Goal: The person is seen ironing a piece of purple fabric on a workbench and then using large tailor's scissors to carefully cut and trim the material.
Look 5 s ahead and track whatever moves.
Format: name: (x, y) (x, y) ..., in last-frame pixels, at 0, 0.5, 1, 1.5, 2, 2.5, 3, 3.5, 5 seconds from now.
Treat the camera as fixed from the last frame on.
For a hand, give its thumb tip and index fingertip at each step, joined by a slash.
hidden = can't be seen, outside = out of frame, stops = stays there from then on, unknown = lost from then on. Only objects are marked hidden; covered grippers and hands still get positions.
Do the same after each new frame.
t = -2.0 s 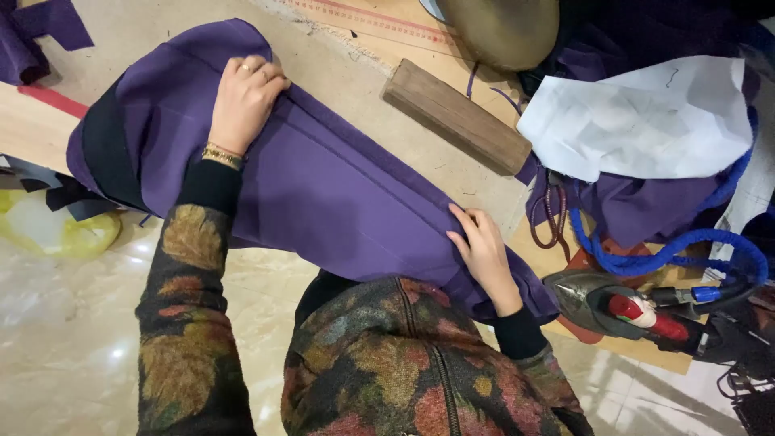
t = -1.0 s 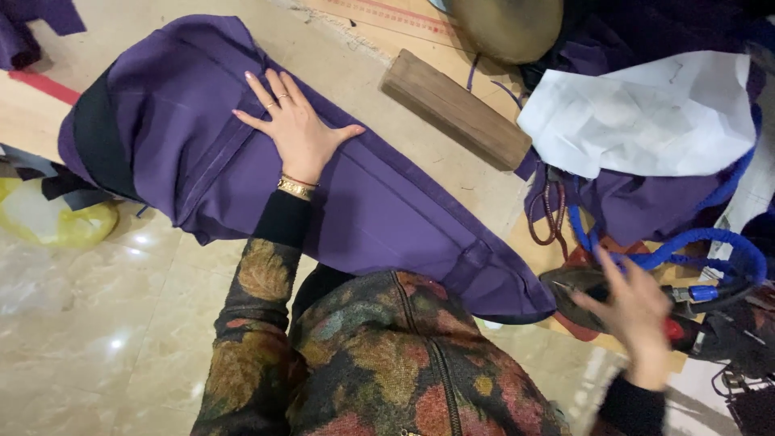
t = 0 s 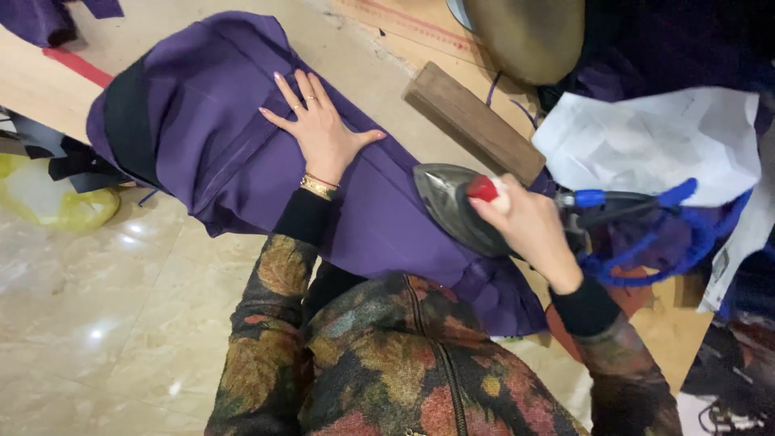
steam iron with red handle: (475, 212) (433, 177) (398, 153) (381, 146) (357, 126) (344, 107) (341, 99) (348, 96) (387, 139)
left hand: (389, 133)/(307, 71) (335, 100)/(304, 78) (339, 98)/(300, 77) (268, 74)/(290, 68) (261, 75)/(282, 66) (251, 61)/(269, 41) (254, 55)/(276, 35) (264, 52)/(273, 35) (299, 71)/(275, 43)
right hand: (475, 203)/(496, 197) (431, 173)/(461, 159) (398, 143)/(431, 127) (381, 128)/(414, 117) (352, 102)/(385, 93) (335, 77)/(366, 60) (325, 72)/(356, 48) (327, 59)/(352, 37) (378, 124)/(413, 115)

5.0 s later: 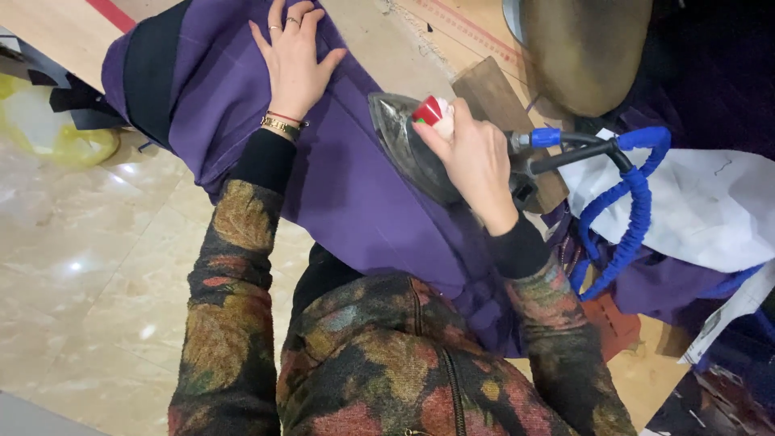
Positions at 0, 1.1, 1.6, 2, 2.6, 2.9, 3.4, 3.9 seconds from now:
steam iron with red handle: (426, 148) (390, 106) (388, 109) (471, 226) (598, 360) (602, 363) (618, 374) (618, 374)
wooden block: (509, 127) (509, 127) (509, 127) (509, 127) (509, 127) (509, 127) (509, 127) (411, 88)
left hand: (340, 50)/(321, 16) (327, 51)/(313, 21) (326, 37)/(312, 20) (355, 67)/(317, 17) (350, 62)/(322, 13) (348, 66)/(323, 14) (340, 65)/(318, 8) (321, 61)/(315, 21)
right hand: (417, 127)/(454, 124) (385, 67)/(422, 79) (373, 65)/(403, 58) (456, 210)/(466, 202) (608, 351)/(596, 355) (624, 361)/(620, 376) (554, 219)/(583, 191) (409, 143)/(435, 94)

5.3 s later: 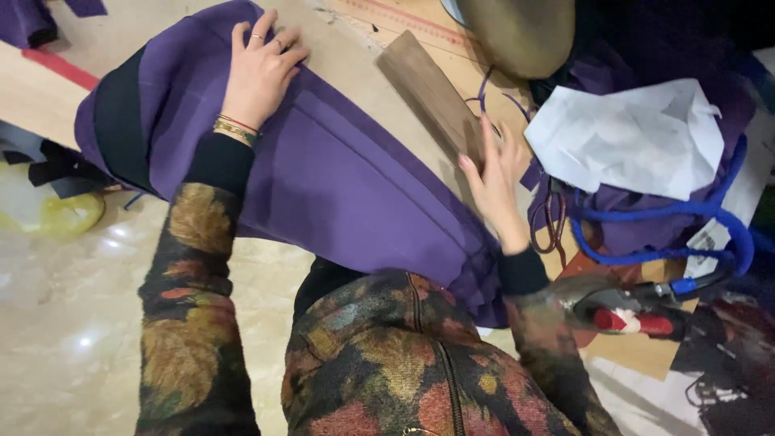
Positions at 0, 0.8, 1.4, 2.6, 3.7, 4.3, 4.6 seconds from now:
purple garment with black lining: (291, 157) (311, 149) (316, 160) (311, 182) (363, 214) (360, 208) (363, 173)
wooden block: (436, 103) (440, 100) (440, 100) (440, 100) (480, 88) stops
left hand: (296, 68)/(306, 53) (203, 16)/(215, 5) (210, 82)/(215, 77) (284, 102)/(272, 92) (450, 230)/(459, 191) (265, 200)/(257, 195) (222, 91)/(208, 114)
right hand: (463, 154)/(482, 116) (542, 249)/(549, 240) (515, 222)/(516, 216) (573, 370)/(565, 371) (494, 142)/(518, 115) (417, 205)/(426, 185) (487, 246)/(493, 222)

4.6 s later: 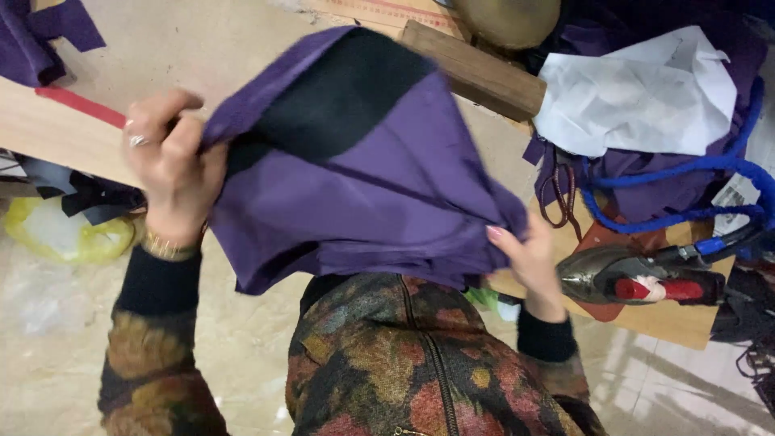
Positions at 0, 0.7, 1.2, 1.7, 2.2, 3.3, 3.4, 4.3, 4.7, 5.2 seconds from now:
purple garment with black lining: (357, 170) (368, 189) (366, 186) (365, 183) (371, 187) (385, 188) (397, 188) (379, 182) (388, 186) (373, 186)
large tailor's scissors: (557, 179) (557, 179) (553, 179) (550, 195) (551, 189) stops
left hand: (208, 107)/(196, 129) (403, 145)/(390, 123) (445, 146)/(434, 140) (431, 129)/(425, 120) (453, 166)/(448, 164) (400, 153)/(404, 141) (422, 178)/(419, 175) (340, 113)/(333, 111) (331, 165)/(323, 128) (296, 121)/(270, 88)
right hand: (488, 229)/(493, 204) (545, 191)/(558, 180) (546, 201)/(571, 183) (536, 205)/(561, 187) (493, 163)/(504, 114) (493, 122)/(497, 102) (504, 104)/(529, 93) (497, 143)/(490, 139) (510, 111)/(512, 106) (482, 144)/(477, 147)

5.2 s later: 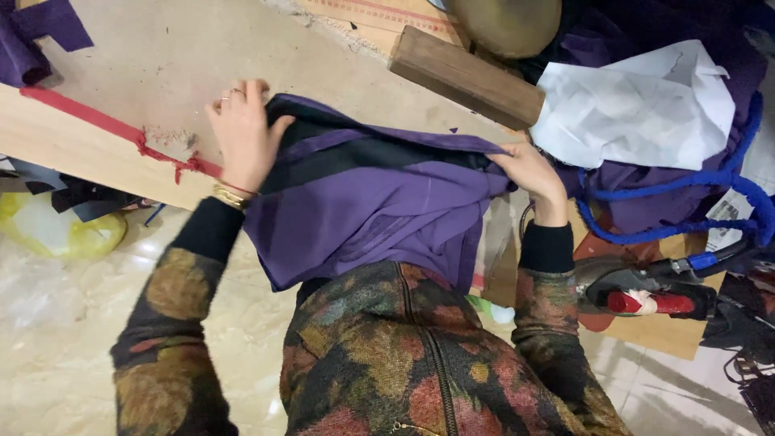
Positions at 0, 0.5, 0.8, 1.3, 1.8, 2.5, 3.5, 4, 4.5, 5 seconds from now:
purple garment with black lining: (369, 194) (375, 205) (407, 202) (290, 120) (344, 110) (335, 129) (364, 97) (351, 115) (354, 122) (362, 116)
large tailor's scissors: (528, 216) (528, 216) (528, 216) (528, 216) (528, 216) (528, 216) (528, 216) (528, 216) (543, 201) (554, 222)
left hand: (291, 126)/(265, 92) (435, 162)/(450, 158) (362, 134)/(392, 146) (170, 56)/(224, 2) (286, 0)/outside (393, 145)/(389, 124) outside (357, 102)/(345, 86) (374, 106)/(373, 103) (407, 91)/(408, 89)
right hand: (480, 154)/(475, 156) (493, 156)/(483, 161) (548, 129)/(544, 107) (399, 281)/(436, 206) (693, 273)/(717, 303) (693, 279)/(746, 327) (494, 66)/(481, 83) (489, 152)/(509, 124) (528, 224)/(545, 209) (531, 256)/(558, 243)

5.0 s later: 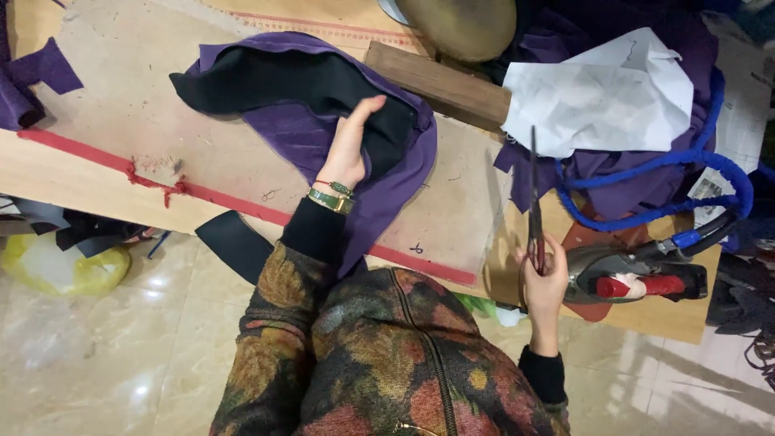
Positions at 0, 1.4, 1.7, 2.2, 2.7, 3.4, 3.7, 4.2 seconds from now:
purple garment with black lining: (339, 127) (324, 130) (323, 131) (325, 131) (325, 135) stops
large tailor's scissors: (535, 212) (466, 159) (466, 160) (468, 162) (460, 158) (456, 158) (453, 155) (451, 167)
left hand: (378, 99)/(381, 98) (381, 109)/(368, 111) (385, 111)/(374, 114) (390, 119)/(374, 121) (402, 134)/(377, 131) (408, 145)/(384, 136) (414, 149)/(389, 137) (344, 115)/(341, 110)
right hand: (519, 249)/(544, 233) (470, 196)/(497, 150) (470, 200)/(493, 156) (473, 203)/(493, 163) (466, 196)/(489, 152) (462, 202)/(481, 154) (459, 199)/(478, 154) (469, 204)/(468, 176)

